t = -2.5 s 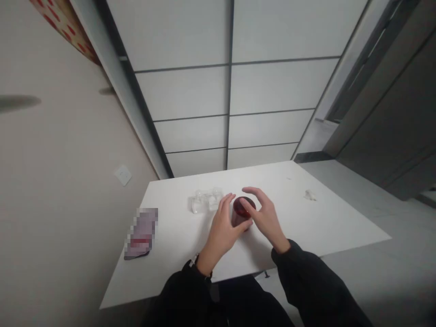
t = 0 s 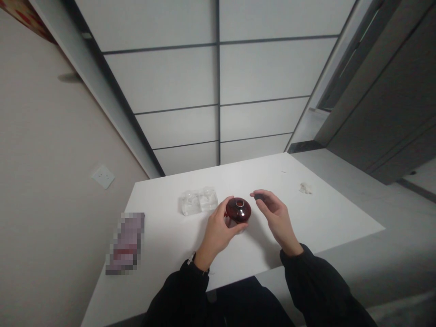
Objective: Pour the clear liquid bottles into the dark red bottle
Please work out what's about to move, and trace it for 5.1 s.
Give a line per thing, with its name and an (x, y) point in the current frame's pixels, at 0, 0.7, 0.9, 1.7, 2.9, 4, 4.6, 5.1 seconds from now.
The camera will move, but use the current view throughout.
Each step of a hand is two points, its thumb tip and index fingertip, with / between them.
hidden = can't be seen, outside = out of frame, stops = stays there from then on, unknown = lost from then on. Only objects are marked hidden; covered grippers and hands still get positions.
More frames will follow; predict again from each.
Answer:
dark red bottle: (238, 212) (237, 212) (237, 212) (249, 213) (252, 207) stops
small black bottle cap: (258, 196) (251, 196) (238, 190) (234, 192) stops
square clear bottle: (189, 204) (189, 204) (189, 204) (189, 204) (211, 241) (210, 245) stops
white pump top with tube: (189, 194) (189, 194) (189, 194) (189, 194) (210, 234) stops
left hand: (245, 225)/(234, 198) (243, 224)/(233, 198) (244, 224)/(235, 198) (252, 232)/(235, 194) (213, 254)/(208, 232) stops
right hand: (255, 199)/(253, 194) (247, 199)/(246, 195) (236, 194)/(236, 189) (248, 215)/(255, 189) (205, 249)/(209, 237) (202, 258)/(208, 218) (204, 252)/(210, 222) (201, 259)/(206, 223)

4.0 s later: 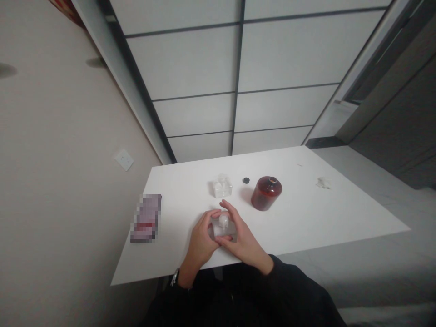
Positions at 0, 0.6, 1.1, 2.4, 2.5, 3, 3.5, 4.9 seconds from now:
right hand: (215, 236)/(222, 201) (217, 231)/(223, 205) (214, 237)/(219, 206) (223, 216)/(225, 199) (223, 218)/(225, 200) (222, 219)/(224, 200) (222, 219)/(223, 204) (225, 216)/(226, 206)

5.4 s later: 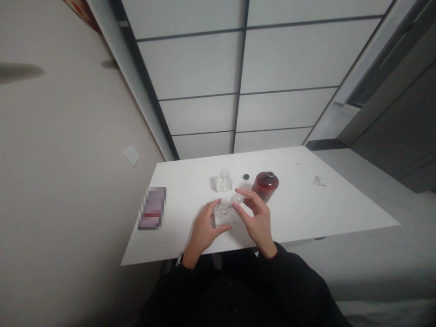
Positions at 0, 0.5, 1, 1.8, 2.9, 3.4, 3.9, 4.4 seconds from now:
square clear bottle: (223, 215) (223, 216) (223, 216) (223, 216) (214, 217) (216, 216) hidden hidden
square clear bottle: (223, 183) (223, 183) (223, 183) (223, 183) (234, 205) (236, 212) (239, 212) (242, 212)
white pump top with tube: (237, 199) (229, 195) (204, 174) (208, 180) stops
white pump top with tube: (223, 174) (223, 174) (223, 174) (224, 175) (233, 198) (234, 206) hidden hidden
left hand: (232, 226)/(221, 201) (232, 207)/(231, 190) (210, 174)/(209, 174) (211, 180)/(207, 177) (216, 226)/(215, 206) (223, 227)/(220, 202) (239, 207)/(243, 194) (239, 206)/(244, 185)
right hand: (233, 203)/(235, 194) (227, 202)/(231, 188) (239, 193)/(237, 188) (220, 188)/(225, 169) (235, 214)/(235, 193) (233, 224)/(232, 198) stops

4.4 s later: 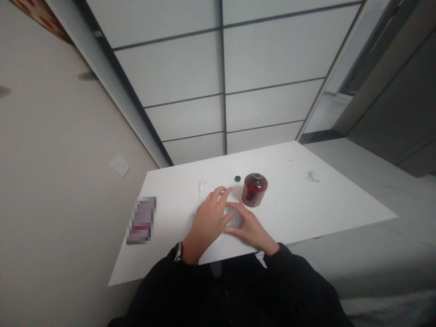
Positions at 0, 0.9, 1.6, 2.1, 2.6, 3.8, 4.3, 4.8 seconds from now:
square clear bottle: hidden hidden hidden hidden (201, 225) (208, 222) (205, 213) (201, 212)
square clear bottle: (232, 219) (230, 220) (226, 222) (226, 222) (224, 220) (222, 219) (220, 215) (215, 204)
white pump top with tube: hidden (220, 198) (221, 206) (220, 205) (210, 179) (220, 185) stops
left hand: (228, 213)/(232, 191) (226, 204)/(222, 191) (221, 210)/(223, 187) (222, 210)/(224, 189) (214, 181)/(211, 164) (218, 236)/(216, 205) (213, 222)/(211, 195) (207, 223)/(197, 192)
right hand: (221, 232)/(222, 205) (221, 232)/(222, 206) (222, 232)/(223, 204) (222, 232)/(223, 205) (222, 232)/(223, 204) (224, 229)/(225, 201) (221, 221)/(225, 197) (252, 197)/(270, 183)

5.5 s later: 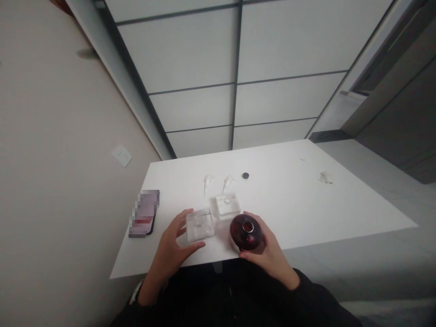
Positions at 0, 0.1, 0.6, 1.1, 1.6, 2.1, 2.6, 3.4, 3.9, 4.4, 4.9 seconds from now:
dark red bottle: (245, 233) (240, 231) (232, 225) stops
square clear bottle: (200, 226) (200, 227) (198, 219) (199, 221) (200, 221) (200, 219) stops
left hand: (201, 239)/(191, 211) (200, 241)/(191, 210) (199, 235)/(189, 198) (204, 236)/(199, 202) (204, 234)/(204, 199) (206, 232)/(208, 198) (205, 233)/(208, 197) (205, 231)/(211, 197) stops
right hand: (236, 254)/(243, 216) (233, 250)/(241, 215) (227, 247)/(232, 212) (228, 243)/(236, 208) (227, 244)/(234, 212) stops

